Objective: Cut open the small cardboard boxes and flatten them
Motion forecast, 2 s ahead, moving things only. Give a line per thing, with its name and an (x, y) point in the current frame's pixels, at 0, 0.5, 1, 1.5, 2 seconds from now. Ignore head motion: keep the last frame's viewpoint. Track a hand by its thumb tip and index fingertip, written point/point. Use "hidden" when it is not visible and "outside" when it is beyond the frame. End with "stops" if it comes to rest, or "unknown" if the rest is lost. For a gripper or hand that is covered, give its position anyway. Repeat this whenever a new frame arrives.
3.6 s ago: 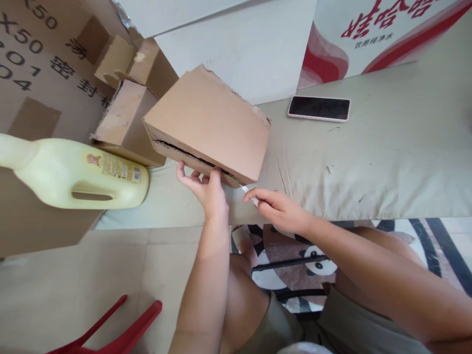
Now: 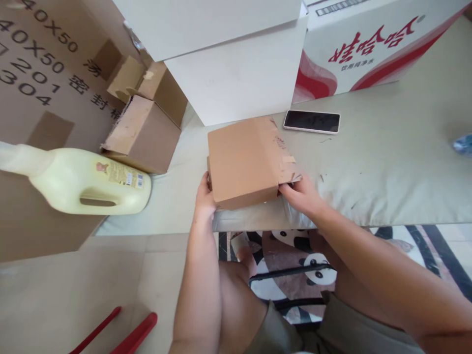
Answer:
left hand: (227, 184)/(218, 173) (208, 178)/(210, 176) (200, 177)/(205, 175) (201, 175)/(205, 173) (200, 176)/(202, 176)
right hand: (277, 182)/(267, 175) (273, 191)/(270, 184) (273, 189)/(273, 184) (272, 190)/(270, 189) (269, 192)/(267, 192)

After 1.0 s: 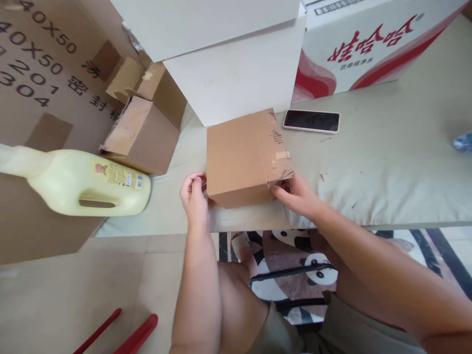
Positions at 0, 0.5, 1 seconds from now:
right hand: (273, 189)/(273, 183) (272, 190)/(270, 189) (269, 192)/(267, 192)

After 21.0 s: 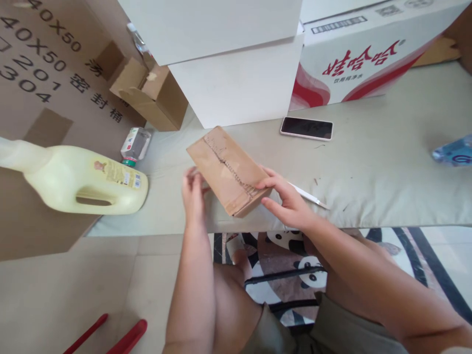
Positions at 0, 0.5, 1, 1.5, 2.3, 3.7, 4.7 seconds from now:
white utility knife: (308, 196) (287, 184) (287, 181) (312, 159) (329, 208) (292, 208) (289, 181)
small brown cardboard box with taped seam: (229, 172) (218, 183) (229, 186) (229, 185) (227, 187) (246, 195) (231, 198)
left hand: (204, 176)/(203, 174) (188, 178)/(182, 176) (202, 180)/(193, 174) (202, 179)/(193, 174) (202, 179)/(193, 175) (219, 184)/(215, 177) (197, 183)/(192, 180)
right hand: (262, 200)/(255, 191) (282, 185)/(281, 175) (282, 170)/(279, 173) (312, 155)/(307, 151) (304, 197)/(291, 221) (261, 194)/(257, 200) (278, 177)/(278, 165)

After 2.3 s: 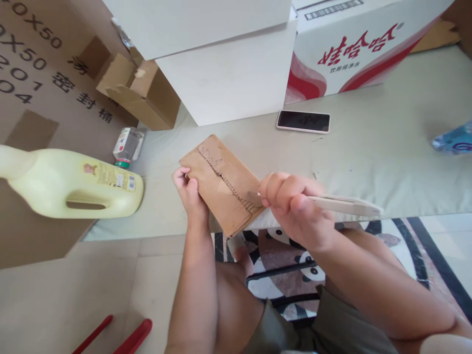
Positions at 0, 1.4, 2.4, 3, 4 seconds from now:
white utility knife: (328, 204) (289, 204) (286, 176) (258, 185) (267, 200)
small brown cardboard box with taped seam: (223, 185) (241, 192) (227, 196) (226, 202) (233, 185)
left hand: (196, 177)/(187, 173) (214, 182)/(209, 175) (190, 182)/(186, 179) (193, 184)/(188, 177) (209, 175)/(212, 183)
right hand: (300, 193)/(287, 219) (256, 192)/(253, 197) (274, 173)/(275, 160) (261, 191)/(253, 181) (274, 173)/(267, 161)

